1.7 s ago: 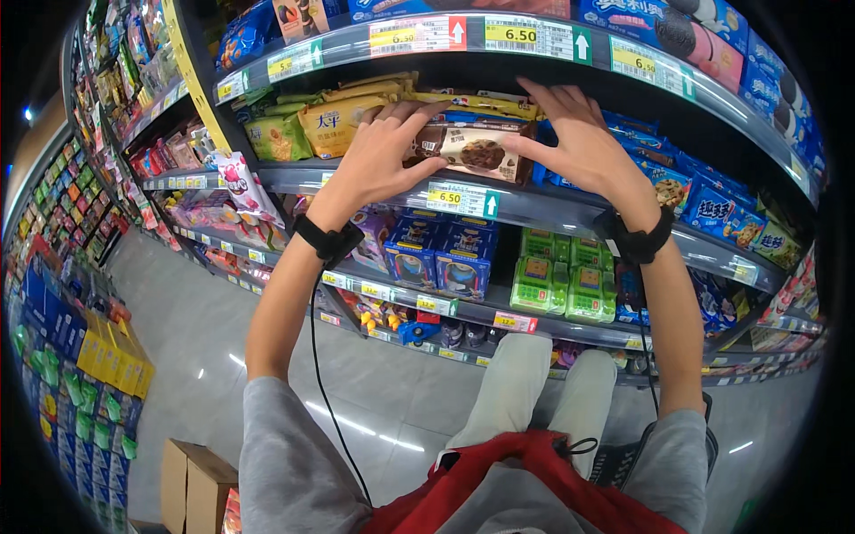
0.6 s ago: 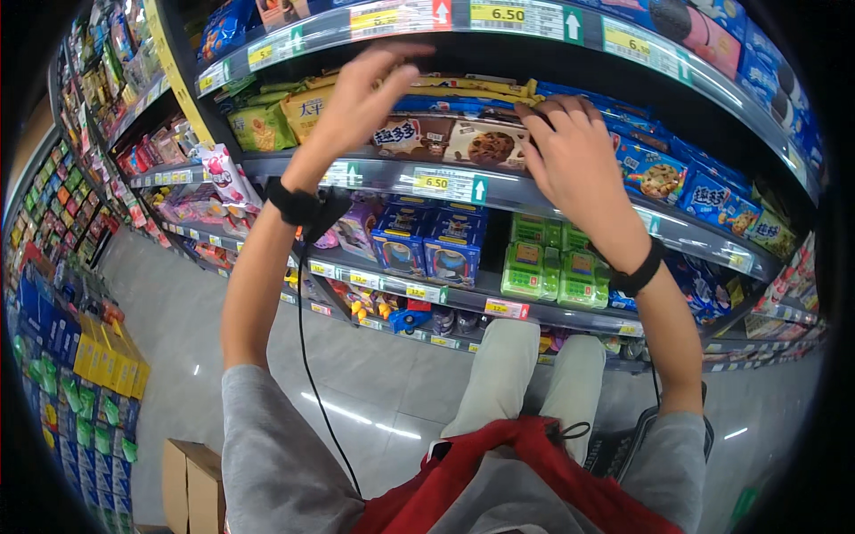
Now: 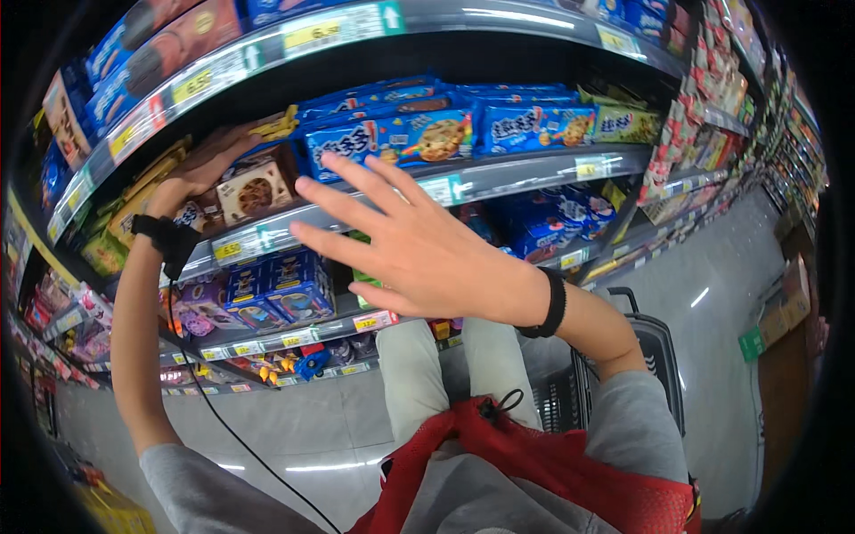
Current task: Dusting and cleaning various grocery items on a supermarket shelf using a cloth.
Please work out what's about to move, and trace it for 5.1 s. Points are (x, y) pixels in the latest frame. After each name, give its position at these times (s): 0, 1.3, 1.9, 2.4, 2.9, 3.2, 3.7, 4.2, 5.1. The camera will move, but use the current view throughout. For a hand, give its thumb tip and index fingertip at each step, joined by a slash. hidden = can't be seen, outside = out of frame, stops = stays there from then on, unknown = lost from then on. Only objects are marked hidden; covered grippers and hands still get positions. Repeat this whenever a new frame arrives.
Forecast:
dark gray shopping basket: (628, 380) (620, 359) (624, 382) (621, 398) (626, 394) (617, 397) (548, 432) (504, 438) (515, 435)
left hand: (235, 156)/(259, 135) (403, 471)/(403, 460) (408, 399)/(416, 396) (396, 432)/(404, 426) (401, 363)/(409, 356) (361, 362)/(367, 356) (317, 438)/(324, 432) (234, 402)/(234, 395) (160, 213)/(139, 185)
right hand: (360, 285)/(307, 235) (570, 378)/(592, 341) (569, 382)/(597, 354) (570, 356)/(596, 337) (565, 377)/(596, 346) (552, 383)/(582, 346) (487, 405)/(512, 365) (435, 413)/(456, 375) (464, 399)/(466, 372)

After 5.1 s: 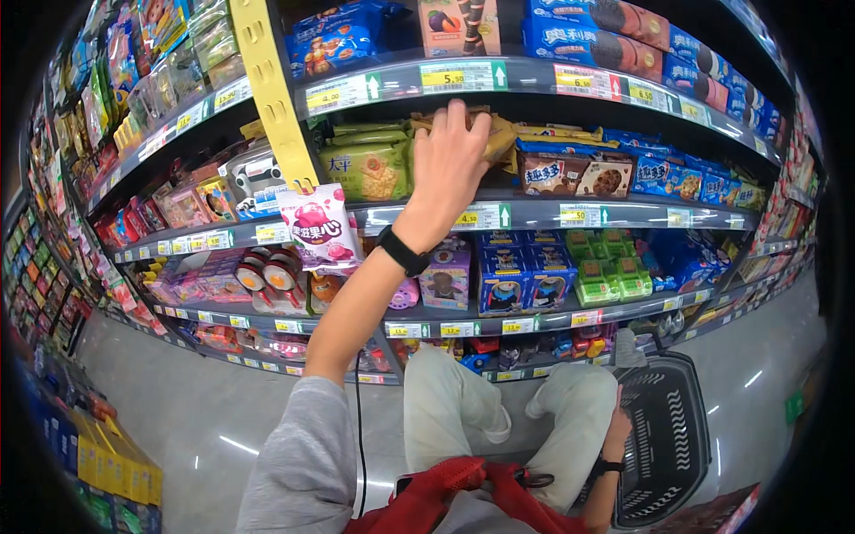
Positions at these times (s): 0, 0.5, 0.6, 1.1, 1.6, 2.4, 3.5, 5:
yellow cracker packet: (468, 147) (544, 339) (559, 368) (592, 357) (601, 332) (576, 323) (584, 384) (583, 376)
gray striped cloth: (629, 350) (629, 350) (629, 350) (629, 342) (654, 316) (554, 340) (620, 361) (606, 377)
left hand: (478, 162)/(478, 123) (541, 344)/(535, 300) (561, 364)/(562, 341) (590, 341)/(599, 351) (592, 311)/(608, 313) (560, 347)/(570, 340) (594, 377)/(599, 360) (577, 359)/(576, 335)
right hand: (610, 409)/(621, 382) (605, 413)/(617, 385) (604, 419)/(621, 383) (618, 360)/(638, 327) (660, 332)/(671, 307) (560, 369)/(578, 325) (612, 380)/(633, 362) (595, 399)/(603, 388)

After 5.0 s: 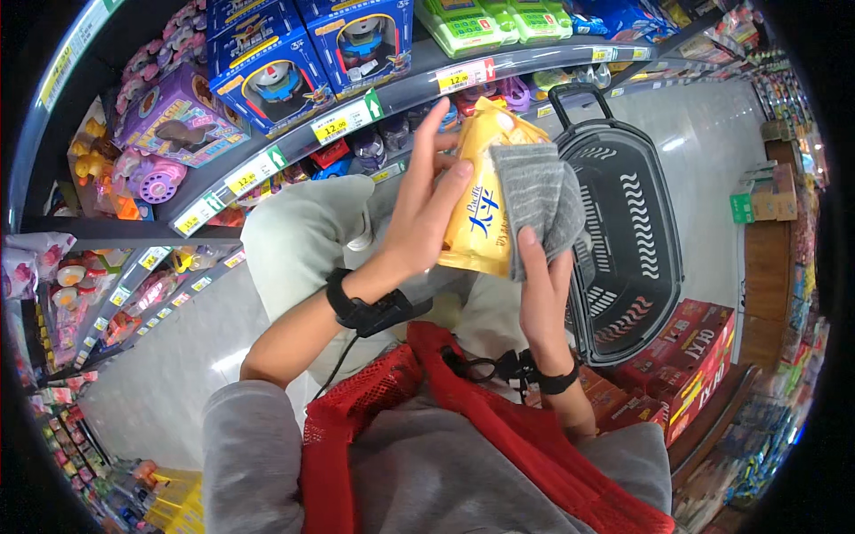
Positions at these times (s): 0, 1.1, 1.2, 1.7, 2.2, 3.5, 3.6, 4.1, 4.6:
yellow cracker packet: (489, 191) (453, 130) (475, 161) (486, 232) (490, 229) (576, 229) (542, 218) (554, 216) (565, 187)
gray striped cloth: (540, 200) (468, 156) (504, 146) (514, 182) (532, 162) (625, 172) (575, 192) (583, 218) (566, 227)
left hand: (468, 165)/(455, 114) (439, 147)/(458, 111) (455, 153)/(461, 108) (483, 180)/(517, 191) (465, 165)/(522, 212) (561, 191)/(584, 193) (533, 183)/(565, 191) (541, 213)/(571, 171) (538, 199)/(561, 178)
right hand: (525, 230)/(532, 198) (479, 190)/(484, 100) (502, 177)/(504, 97) (524, 216)/(516, 144) (554, 175)/(552, 127) (595, 200)/(614, 163) (570, 239)/(619, 173) (534, 286)/(614, 213) (527, 281)/(604, 217)

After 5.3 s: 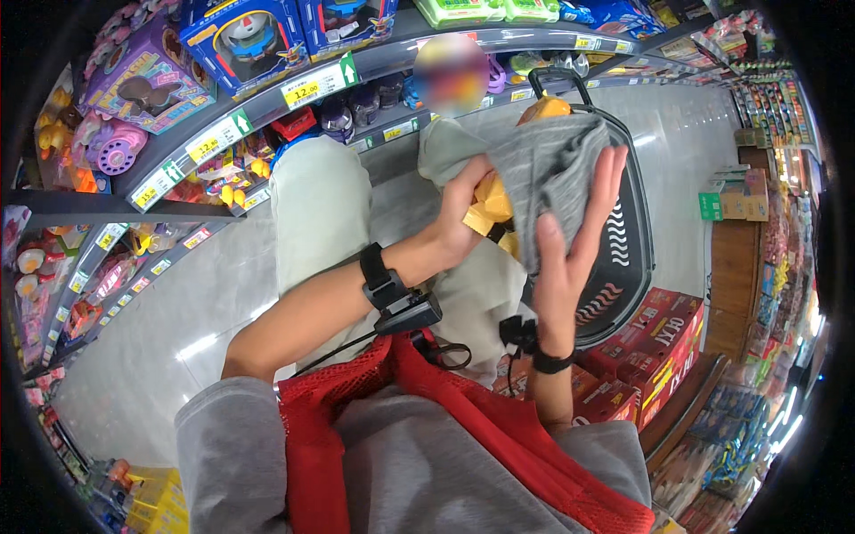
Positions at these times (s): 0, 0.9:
yellow cracker packet: (514, 180) (511, 135)
gray striped cloth: (554, 176) (517, 190)
left hand: (490, 160)/(524, 153) (502, 136)/(504, 114)
right hand: (543, 211)/(607, 149) (516, 242)/(565, 173)

